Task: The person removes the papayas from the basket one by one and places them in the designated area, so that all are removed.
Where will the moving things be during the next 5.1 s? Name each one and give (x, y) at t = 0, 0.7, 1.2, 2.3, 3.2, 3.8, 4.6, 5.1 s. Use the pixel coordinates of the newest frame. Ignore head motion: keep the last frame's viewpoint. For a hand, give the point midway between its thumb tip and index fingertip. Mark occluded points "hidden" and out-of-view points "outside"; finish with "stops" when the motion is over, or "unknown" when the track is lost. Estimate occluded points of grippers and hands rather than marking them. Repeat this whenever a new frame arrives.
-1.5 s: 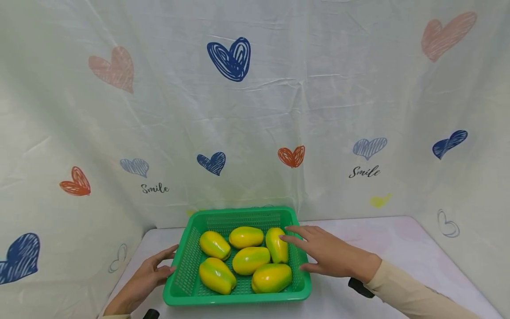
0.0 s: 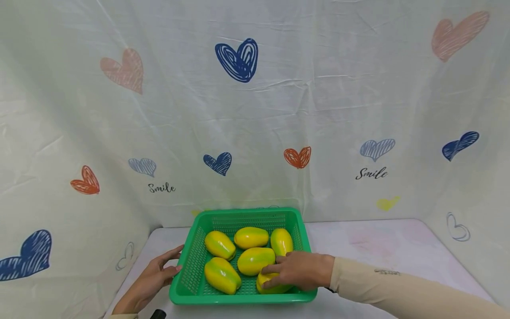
yellow-green papaya: (275, 280) (278, 280) (279, 277) (330, 234) (343, 242) (341, 249) (343, 249) (346, 249)
right hand: (275, 291) (274, 284) (272, 284) (328, 237) (339, 244) (338, 251) (339, 252) (342, 252)

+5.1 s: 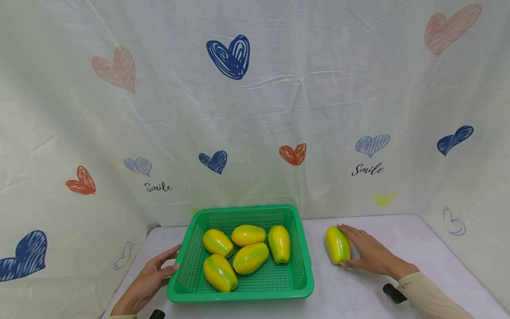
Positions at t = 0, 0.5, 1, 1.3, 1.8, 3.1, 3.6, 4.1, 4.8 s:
right hand: (339, 248) (340, 247) (330, 235) (316, 232) (294, 234) (273, 242) (272, 245) stops

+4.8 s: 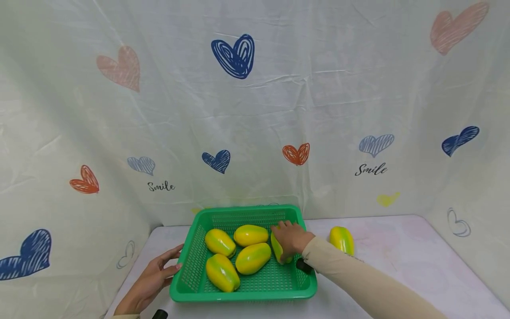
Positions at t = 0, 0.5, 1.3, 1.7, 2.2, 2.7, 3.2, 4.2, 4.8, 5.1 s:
yellow-green papaya: (281, 245) (281, 247) (298, 232) (321, 228) (349, 230) (368, 236) (370, 243) (369, 249) stops
right hand: (274, 249) (276, 252) (292, 234) (315, 229) (345, 233) (364, 240) (368, 249) (365, 254) stops

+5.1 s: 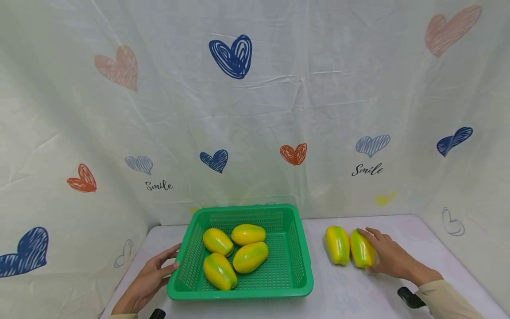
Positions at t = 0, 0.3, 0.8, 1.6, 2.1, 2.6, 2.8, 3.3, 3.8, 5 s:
right hand: (362, 254) (362, 252) (351, 247) (327, 244) (310, 244) (288, 246) (281, 248) (263, 255) (253, 259) (251, 268)

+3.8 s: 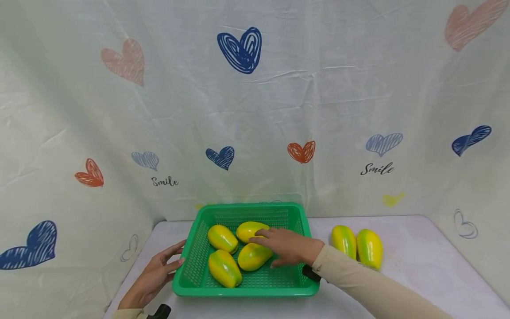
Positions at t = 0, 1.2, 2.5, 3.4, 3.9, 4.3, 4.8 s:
yellow-green papaya: (256, 255) (257, 260) (265, 261) (308, 239) (346, 241) (369, 241) (386, 239)
right hand: (258, 257) (255, 265) (262, 267) (305, 243) (343, 244) (367, 246) (384, 246)

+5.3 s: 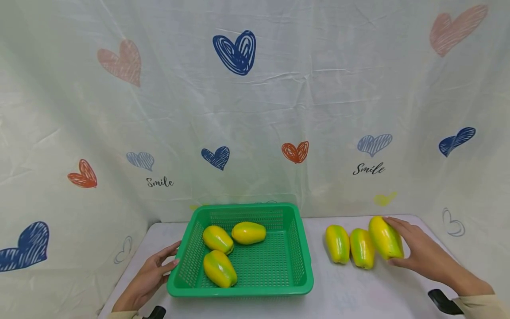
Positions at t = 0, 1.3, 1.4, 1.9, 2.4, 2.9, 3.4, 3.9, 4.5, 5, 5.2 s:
yellow-green papaya: (386, 238) (391, 249) (391, 249) (391, 248) stops
right hand: (386, 245) (391, 253) (391, 253) (390, 255) (389, 253) (377, 246) (351, 238) (326, 235) (293, 234) (272, 236) (265, 237)

